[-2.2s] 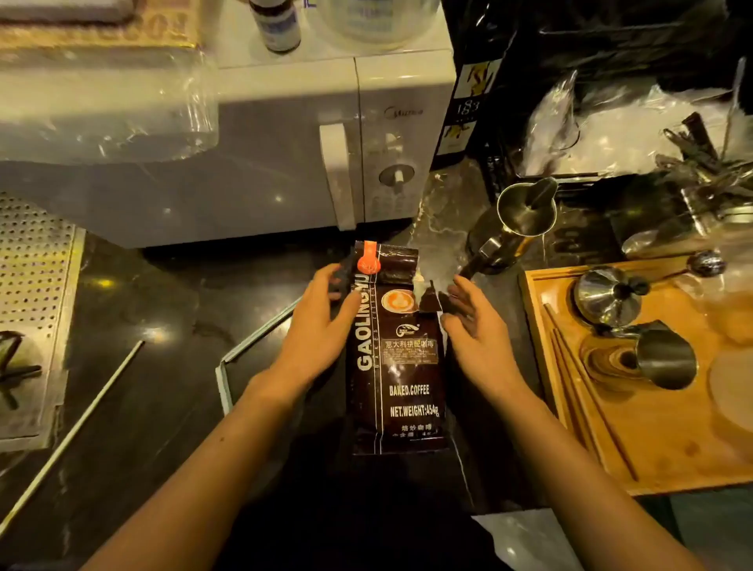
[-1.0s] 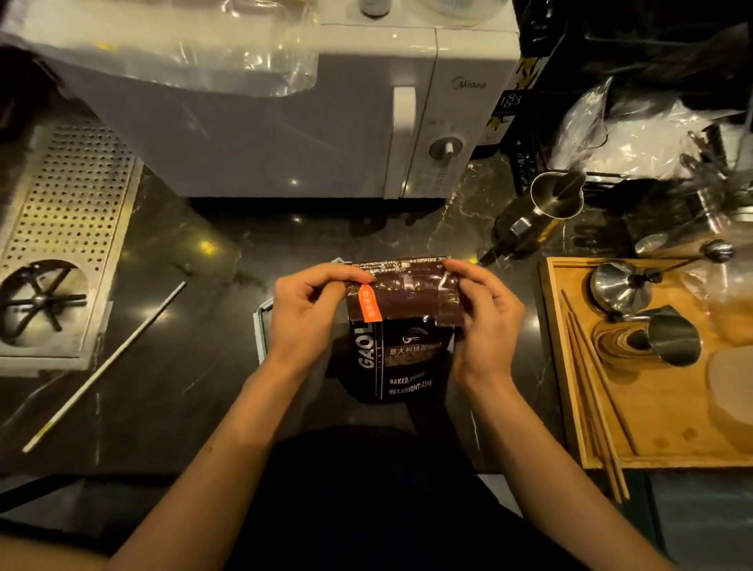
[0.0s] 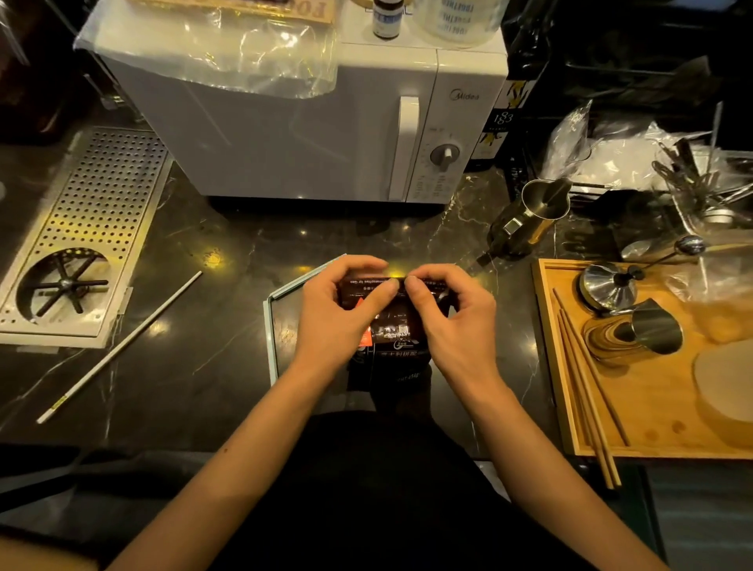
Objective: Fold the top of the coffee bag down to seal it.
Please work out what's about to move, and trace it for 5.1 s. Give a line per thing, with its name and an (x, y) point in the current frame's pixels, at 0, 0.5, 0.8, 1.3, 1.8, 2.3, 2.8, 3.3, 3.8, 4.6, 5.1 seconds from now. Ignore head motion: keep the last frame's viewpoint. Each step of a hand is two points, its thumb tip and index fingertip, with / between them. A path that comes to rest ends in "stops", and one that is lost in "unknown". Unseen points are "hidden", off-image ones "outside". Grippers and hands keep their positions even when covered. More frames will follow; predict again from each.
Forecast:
brown coffee bag with orange sticker: (392, 333) (393, 326) (391, 316) (390, 314) (391, 317) (390, 317) (388, 327) (390, 330) (392, 325) (393, 325) (394, 333)
left hand: (392, 286)/(390, 270) (390, 257)/(389, 266) (386, 242)/(391, 250) (382, 234)/(390, 240) (368, 238)/(389, 245) (370, 244)/(384, 247) (388, 266)/(387, 256) (387, 266)/(386, 265) (369, 265)/(373, 257) (371, 269)/(369, 256) (399, 275)/(399, 271)
right hand: (412, 280)/(408, 277) (410, 261)/(407, 262) (407, 240)/(422, 231) (411, 234)/(411, 245) (432, 240)/(415, 245) (432, 242)/(414, 244) (404, 260)/(398, 259) (412, 265)/(407, 268) (424, 265)/(422, 265) (438, 270)/(438, 266) (424, 282)/(421, 269)

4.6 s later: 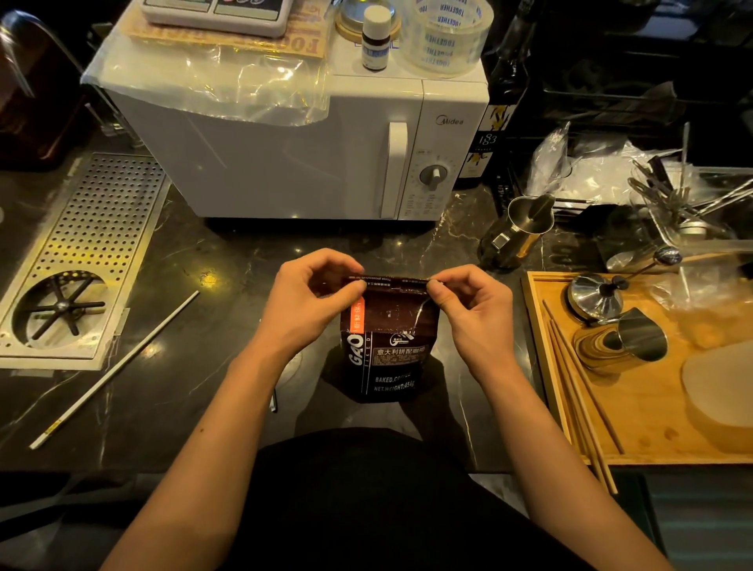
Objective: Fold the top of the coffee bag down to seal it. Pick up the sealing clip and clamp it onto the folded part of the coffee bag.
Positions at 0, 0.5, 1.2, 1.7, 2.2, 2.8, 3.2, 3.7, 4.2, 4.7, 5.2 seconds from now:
brown coffee bag with orange sticker: (388, 339) (389, 347) (387, 348) (389, 346) (388, 343) (387, 342) (350, 326) (159, 325) (102, 351) (178, 332) (293, 309)
light blue sealing clip: (274, 403) (274, 403) (274, 403) (274, 403) (274, 403) (274, 403) (274, 403) (274, 403) (251, 323) (295, 321) (409, 288)
left hand: (365, 286)/(363, 273) (393, 291)/(392, 286) (372, 293)/(375, 285) (357, 287)/(375, 277) (369, 296)/(376, 287) (368, 300)/(375, 284) (327, 289)/(328, 275) (112, 303)/(96, 290) (68, 330)/(46, 320) (148, 307)/(140, 286) (269, 274)/(269, 260)
right hand: (430, 285)/(429, 281) (416, 297)/(413, 284) (415, 291)/(426, 293) (428, 284)/(422, 284) (430, 281)/(430, 270) (419, 296)/(419, 306) (374, 292)/(374, 270) (252, 313)/(269, 283) (256, 339)/(273, 317) (301, 306)/(302, 290) (440, 289)/(437, 269)

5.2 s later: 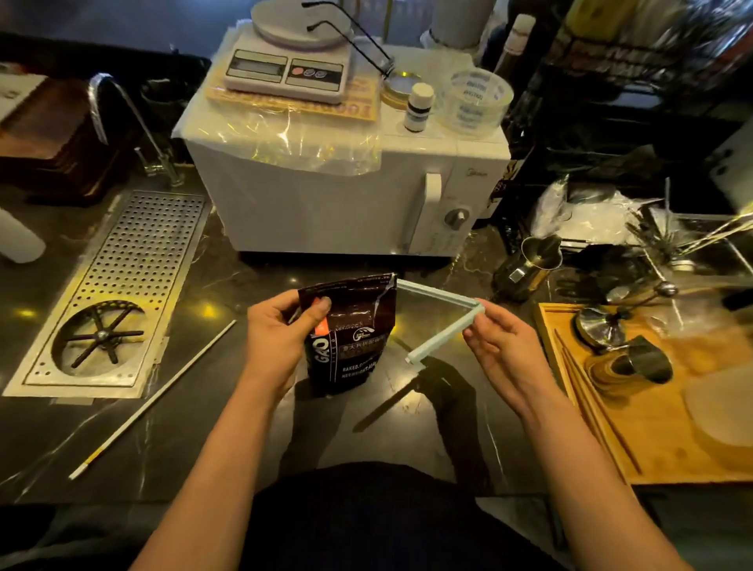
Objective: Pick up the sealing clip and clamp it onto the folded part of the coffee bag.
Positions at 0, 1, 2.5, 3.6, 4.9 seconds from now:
brown coffee bag with orange sticker: (348, 334) (368, 342) (365, 344) (368, 341) (364, 346)
light blue sealing clip: (453, 316) (367, 310) (358, 310) (364, 305) (347, 310)
left hand: (326, 303)/(329, 290) (346, 313)/(349, 296) (327, 325)/(322, 295) (336, 314)/(331, 300) (334, 317)/(333, 300)
right hand: (476, 317)/(471, 300) (410, 309)/(404, 294) (393, 311)/(392, 304) (392, 305)/(393, 299) (351, 316)/(350, 298)

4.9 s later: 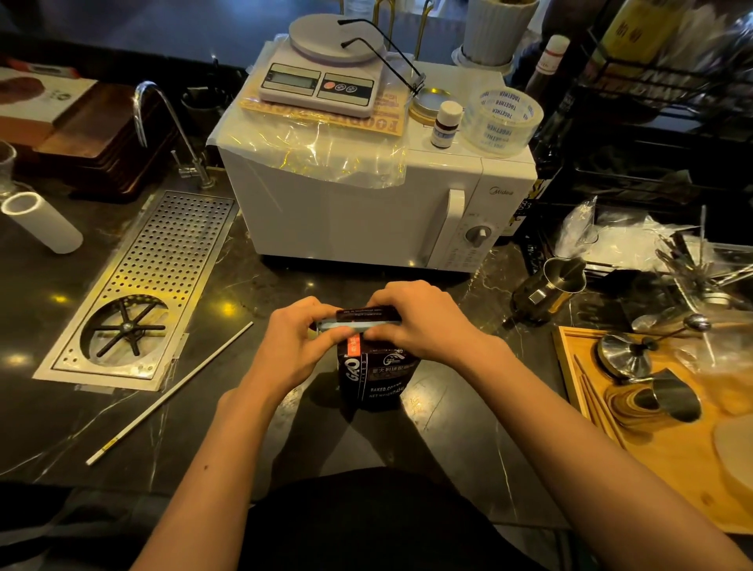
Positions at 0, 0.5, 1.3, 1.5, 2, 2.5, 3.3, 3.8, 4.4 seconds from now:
light blue sealing clip: (362, 323) (374, 324) (377, 332) stops
left hand: (348, 327)/(349, 311) (348, 329)/(347, 312) (346, 337)/(343, 323) (357, 333)/(352, 311) (381, 315)/(381, 310) (373, 318)/(374, 315) (361, 315)/(362, 312) (354, 313)/(362, 309) (346, 308)/(359, 306)
right hand: (365, 328)/(366, 309) (395, 331)/(394, 311) (414, 338)/(416, 318) (414, 334)/(412, 316) (395, 314)/(391, 313) (397, 313)/(400, 319) (403, 316)/(404, 320) (413, 315)/(416, 321) (425, 310)/(414, 314)

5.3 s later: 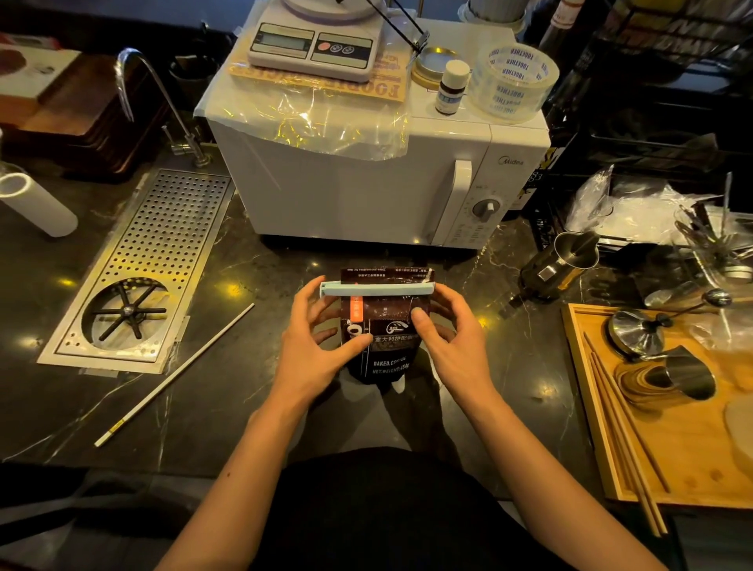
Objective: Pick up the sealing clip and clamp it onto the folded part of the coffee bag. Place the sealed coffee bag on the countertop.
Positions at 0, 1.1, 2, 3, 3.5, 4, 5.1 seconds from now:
brown coffee bag with orange sticker: (384, 326) (382, 301) (387, 290) outside hidden hidden hidden
light blue sealing clip: (378, 288) (374, 255) (380, 240) outside hidden hidden hidden
left hand: (370, 339)/(329, 279) (375, 348)/(340, 281) (378, 339)/(344, 268) (654, 498)/(695, 356) unknown
right hand: (413, 313)/(425, 285) (393, 340)/(423, 284) (399, 332)/(435, 274) (697, 516)/outside unknown

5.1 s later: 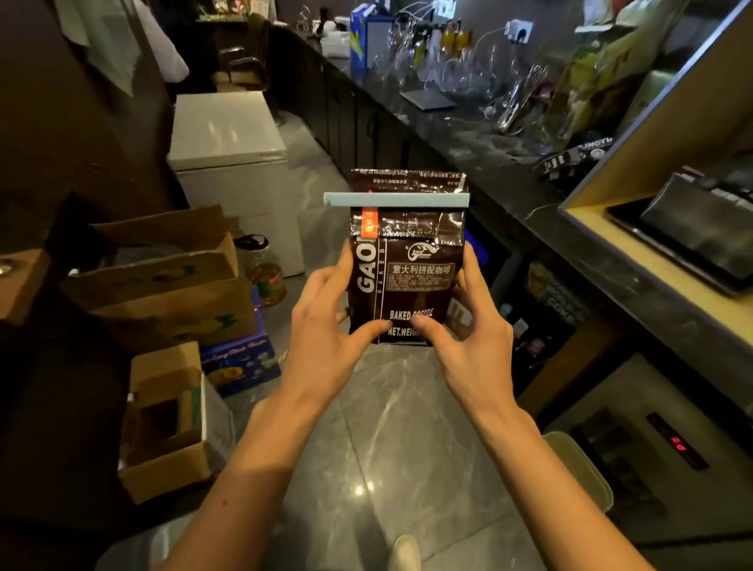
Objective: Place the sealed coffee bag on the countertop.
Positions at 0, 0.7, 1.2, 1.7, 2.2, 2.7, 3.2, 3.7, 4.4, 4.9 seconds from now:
brown coffee bag with orange sticker: (405, 259) (435, 131) (440, 106) (513, 92) (526, 91) (542, 105) (558, 134) (554, 153) (552, 158) (547, 155)
light blue sealing clip: (397, 200) (435, 96) (441, 79) (519, 68) (536, 71) (557, 89) (573, 121) (570, 144) (570, 150) (559, 148)
brown coffee bag with white torn patch: (576, 158) (576, 158) (576, 158) (576, 158) (576, 158) (576, 158) (576, 158) (576, 158) (576, 158) (593, 138)
left hand: (397, 315)/(357, 230) (423, 168)/(405, 118) (429, 132)/(418, 93) (498, 115)/(494, 82) (508, 108)/(513, 81) (521, 118)/(536, 94) (539, 138)/(549, 127) (537, 153)/(547, 149) (537, 154)/(562, 150) (532, 152)/(550, 151)
right hand: (421, 307)/(474, 234) (440, 168)/(473, 124) (442, 132)/(471, 99) (508, 118)/(540, 88) (516, 112)/(543, 83) (527, 120)/(562, 107) (542, 142)/(575, 141) (538, 157)/(563, 160) (538, 164)/(559, 169) (537, 162)/(560, 161)

